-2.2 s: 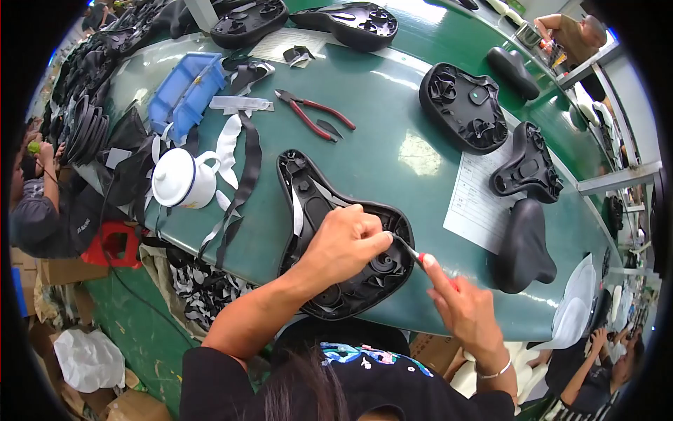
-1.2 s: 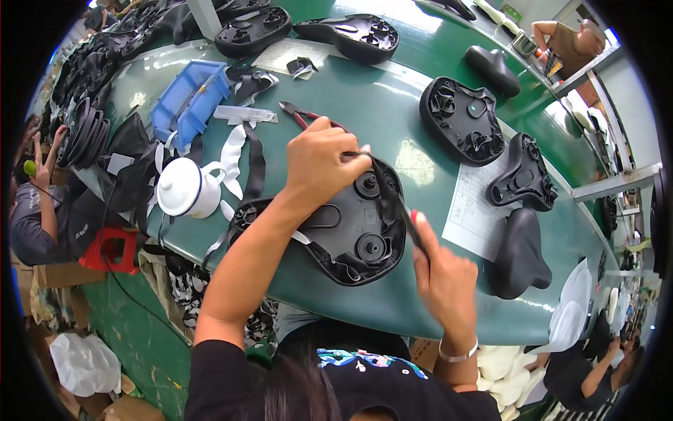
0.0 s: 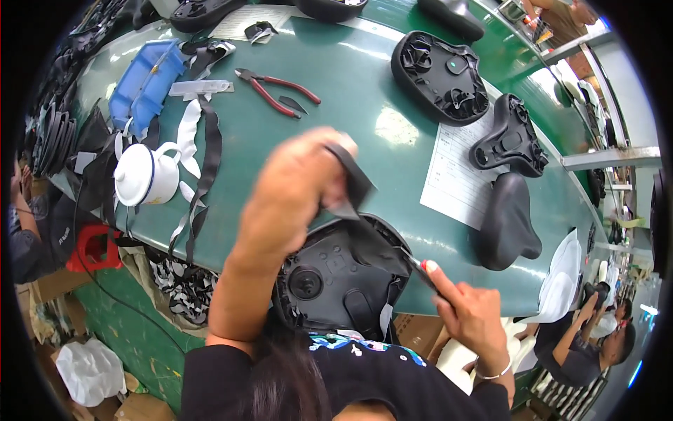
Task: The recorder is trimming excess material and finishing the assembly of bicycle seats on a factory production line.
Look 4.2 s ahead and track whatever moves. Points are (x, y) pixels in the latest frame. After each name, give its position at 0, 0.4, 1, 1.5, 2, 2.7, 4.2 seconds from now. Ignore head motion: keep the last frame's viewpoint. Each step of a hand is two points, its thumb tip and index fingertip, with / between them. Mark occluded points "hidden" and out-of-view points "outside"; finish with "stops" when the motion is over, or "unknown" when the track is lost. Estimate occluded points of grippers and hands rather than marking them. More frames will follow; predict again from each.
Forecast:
red utility knife: (425, 276) (396, 318) (542, 172) (439, 7) (418, 90) (428, 213) (395, 259)
black bicycle seat: (345, 282) (336, 274) (360, 154) outside stops
black bicycle seat: (452, 16) (452, 16) (452, 16) outside (401, 22) (325, 194) (312, 238)
black vinyl trim strip: (354, 187) (179, 177) (401, 228) stops
left hand: (337, 149)/(349, 176) (108, 167)/(114, 150) (312, 122)/(321, 127) (377, 162)/(384, 151) (313, 69)/(351, 75) (337, 135)/(328, 124) (315, 151)/(325, 173)
right hand: (441, 302)/(433, 268) (396, 345)/(404, 308) (524, 168)/(536, 157) (427, 0)/(435, 0) (420, 112)/(403, 75) (432, 231)/(417, 201) (396, 288)/(399, 254)

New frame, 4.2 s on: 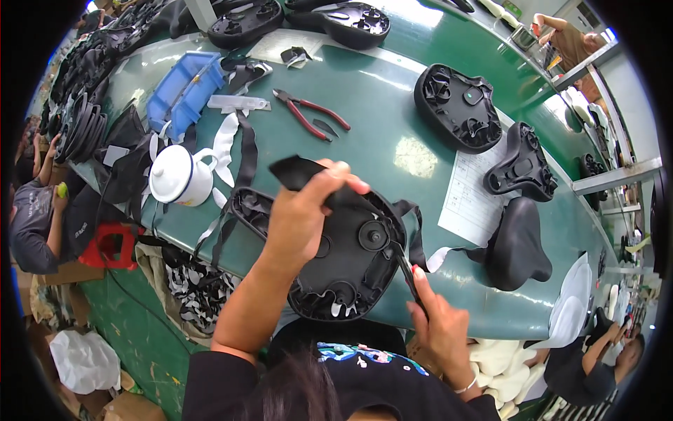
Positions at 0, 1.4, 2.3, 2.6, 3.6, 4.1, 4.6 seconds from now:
red utility knife: (411, 278) (412, 224) (427, 317) (439, 321) (426, 262) (440, 253) (446, 268)
black bicycle seat: (336, 253) (330, 286) (364, 288) (440, 9) stops
black bicycle seat: (459, 107) (459, 107) (459, 107) (459, 107) (357, 216) (344, 225) (334, 257)
black vinyl trim strip: (310, 179) (273, 254) (204, 139) (285, 140) hidden hidden hidden
left hand: (346, 171)/(354, 191) (234, 219)/(280, 231) (160, 110)/(186, 107) (295, 134)/(283, 134) (321, 170)/(322, 168) (361, 182)/(351, 172) (313, 221)/(310, 198)
right hand: (411, 306)/(416, 272) (437, 242)/(406, 219) (417, 339)/(434, 306) (417, 331)/(445, 303) (410, 281)/(409, 257) (437, 272)/(425, 245) (419, 286)/(450, 251)

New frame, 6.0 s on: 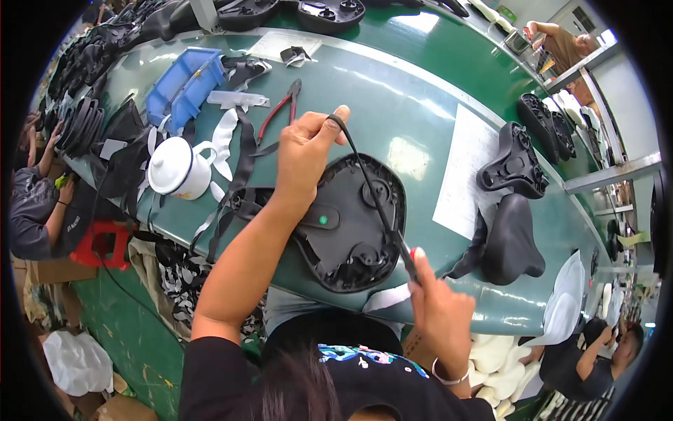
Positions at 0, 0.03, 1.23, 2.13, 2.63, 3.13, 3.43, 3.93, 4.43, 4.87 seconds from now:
red utility knife: (408, 261) (411, 251) (434, 302) (498, 92) (486, 143) (428, 252) (441, 231) (417, 289) (440, 197) (425, 242)
black bicycle seat: (342, 221) (341, 220) (370, 271) (361, 23) stops
black bicycle seat: (537, 126) (537, 126) (537, 126) (513, 93) (446, 104) (372, 205) (364, 213) (341, 230) (355, 239) (348, 247)
black vinyl trim strip: (355, 156) (353, 153) (352, 146) (356, 202) (356, 202) hidden hidden hidden hidden hidden
black vinyl trim strip: hidden hidden hidden hidden hidden hidden hidden hidden (414, 203) (392, 215)
left hand: (335, 115)/(339, 135) (329, 113)/(341, 134) (316, 100)/(322, 102) (384, 153)/(378, 161) (348, 104)/(371, 118) (381, 169)/(377, 160) (387, 172)/(370, 159) (330, 188)/(321, 175) (345, 226)/(333, 188) (390, 226)/(362, 231)
right hand: (419, 277)/(422, 242) (424, 271)/(425, 236) (427, 325)/(441, 289) (487, 86)/(496, 87) (476, 142)/(476, 139) (428, 257)/(430, 235) (441, 250)/(435, 216) (414, 303)/(428, 268) (418, 219)/(429, 183) (433, 265)/(433, 228)

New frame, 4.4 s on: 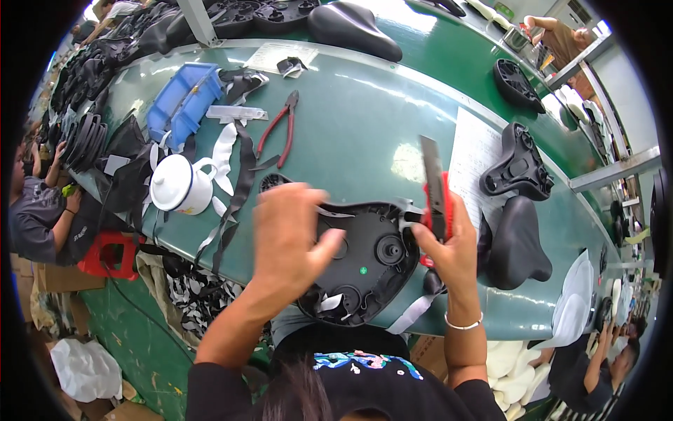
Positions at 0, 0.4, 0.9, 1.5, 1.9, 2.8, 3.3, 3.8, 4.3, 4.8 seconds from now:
red utility knife: (439, 205) (425, 251) (419, 249) (414, 216) (437, 276) (414, 336) (526, 247) (460, 72) (430, 49) (472, 159)
black bicycle seat: (352, 253) (347, 259) (350, 251) (369, 270) (360, 274) (369, 294) (364, 161) (327, 25) stops
black bicycle seat: (518, 85) (518, 85) (518, 85) (518, 85) (518, 85) (518, 85) (518, 85) (518, 85) (426, 7) (409, 106)
black vinyl trim strip: (410, 214) (389, 226) (391, 204) (311, 223) (214, 231) (270, 147) (325, 232) stops
left hand: (342, 239)/(328, 202) (388, 237)/(359, 244) (377, 198)/(358, 208) (312, 206)/(340, 232) (125, 158)/(148, 206) (108, 122)/(154, 124) (317, 132)/(327, 143) (372, 152)/(363, 156) (373, 148)/(367, 157) (333, 114)/(357, 127)
right hand: (416, 229)/(426, 192) (434, 274)/(432, 237) (429, 275)/(430, 236) (434, 228)/(411, 204) (450, 301)/(440, 267) (410, 354)/(430, 321) (506, 248)/(516, 235) (448, 69)/(451, 64) (422, 46)/(430, 42) (457, 162)/(455, 154)

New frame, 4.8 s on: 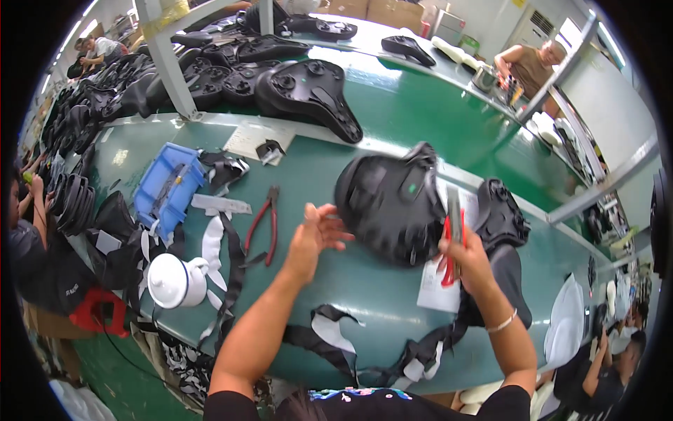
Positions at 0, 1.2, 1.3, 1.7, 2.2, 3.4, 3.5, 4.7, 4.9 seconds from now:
red utility knife: (453, 237) (432, 337) (412, 312) (416, 322) (399, 353) (441, 333) (446, 333) (423, 326) (530, 292)
black bicycle seat: (391, 207) (334, 348) (329, 349) (327, 345) (334, 347) (383, 357) (383, 357) (353, 334) (329, 349)
black vinyl trim strip: hidden hidden (391, 331) (373, 327) (324, 323) (285, 306) (315, 299) stops
left hand: (319, 209)/(342, 215) (310, 302)/(298, 286) (299, 307)/(284, 288) (363, 321)/(356, 317) (317, 287)/(312, 313) (264, 302)/(264, 270) (299, 337)/(296, 305) (351, 376)/(322, 341) (308, 376)/(308, 326)
right hand: (438, 243)/(436, 232) (411, 349)/(437, 319) (404, 330)/(416, 299) (406, 344)/(415, 307) (400, 373)/(407, 342) (453, 348)/(440, 321) (455, 346)/(443, 319) (416, 341)/(440, 311) (496, 296)/(512, 287)

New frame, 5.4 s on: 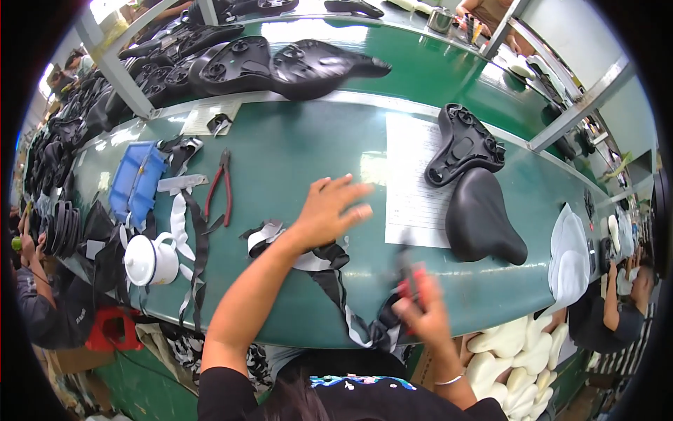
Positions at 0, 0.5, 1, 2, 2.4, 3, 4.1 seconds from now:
red utility knife: (413, 286) (441, 177) (380, 264) (389, 279) (405, 297) (360, 258) (377, 284)
black bicycle seat: (464, 146) (467, 143) (356, 193) (295, 265) (291, 291) (303, 302) (295, 303)
black vinyl trim strip: hidden hidden hidden hidden hidden (344, 281) (280, 244)
left hand: (363, 215)/(366, 188) (288, 343)/(309, 325) (351, 254)/(319, 194) (288, 228)/(289, 223) (269, 262)/(265, 249) (331, 283)/(328, 273) (265, 233)/(264, 247)
right hand: (397, 310)/(404, 281) (428, 176)/(440, 163) (356, 271)/(365, 231) (398, 298)/(380, 271) (384, 311)/(402, 272) (358, 285)/(359, 242) (393, 309)/(378, 277)

